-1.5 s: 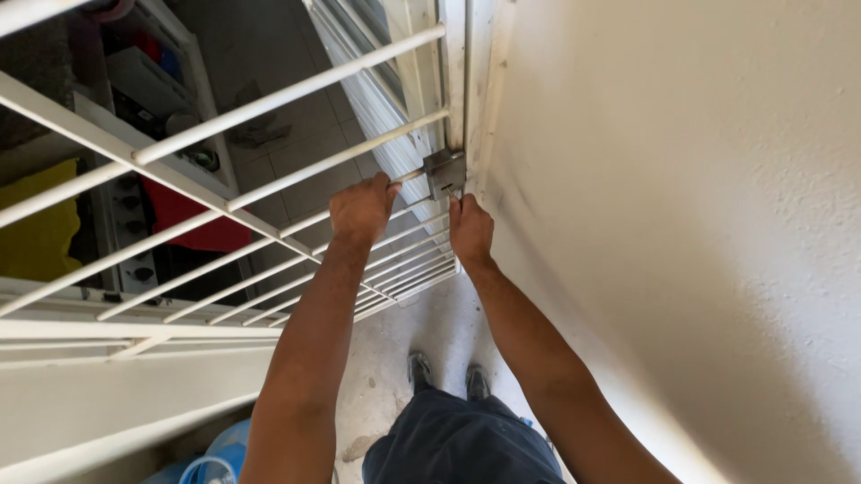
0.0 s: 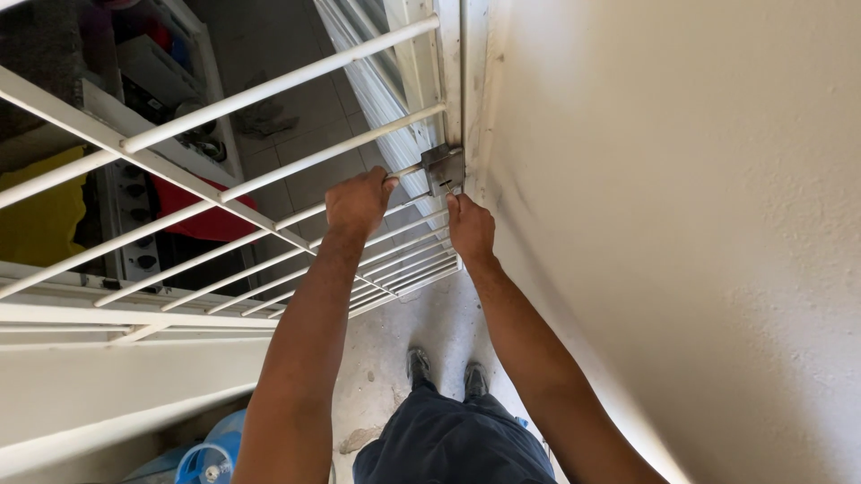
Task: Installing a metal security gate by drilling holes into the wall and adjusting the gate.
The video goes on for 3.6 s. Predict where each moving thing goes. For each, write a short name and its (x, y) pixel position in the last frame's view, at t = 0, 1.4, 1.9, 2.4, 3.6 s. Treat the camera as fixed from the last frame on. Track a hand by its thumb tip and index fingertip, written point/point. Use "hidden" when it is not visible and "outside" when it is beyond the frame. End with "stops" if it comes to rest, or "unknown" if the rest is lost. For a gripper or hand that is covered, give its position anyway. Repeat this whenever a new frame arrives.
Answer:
small metal key: (452, 194) (453, 193) (451, 191) (450, 195) (459, 220)
left hand: (395, 182)/(382, 185) (390, 182)/(380, 187) (388, 179)/(381, 183) (389, 178)/(380, 183) (398, 205)/(390, 208)
right hand: (451, 195)/(452, 214) (457, 195)/(457, 205) (456, 195)/(456, 205) (455, 192)/(453, 202) (455, 222)/(455, 238)

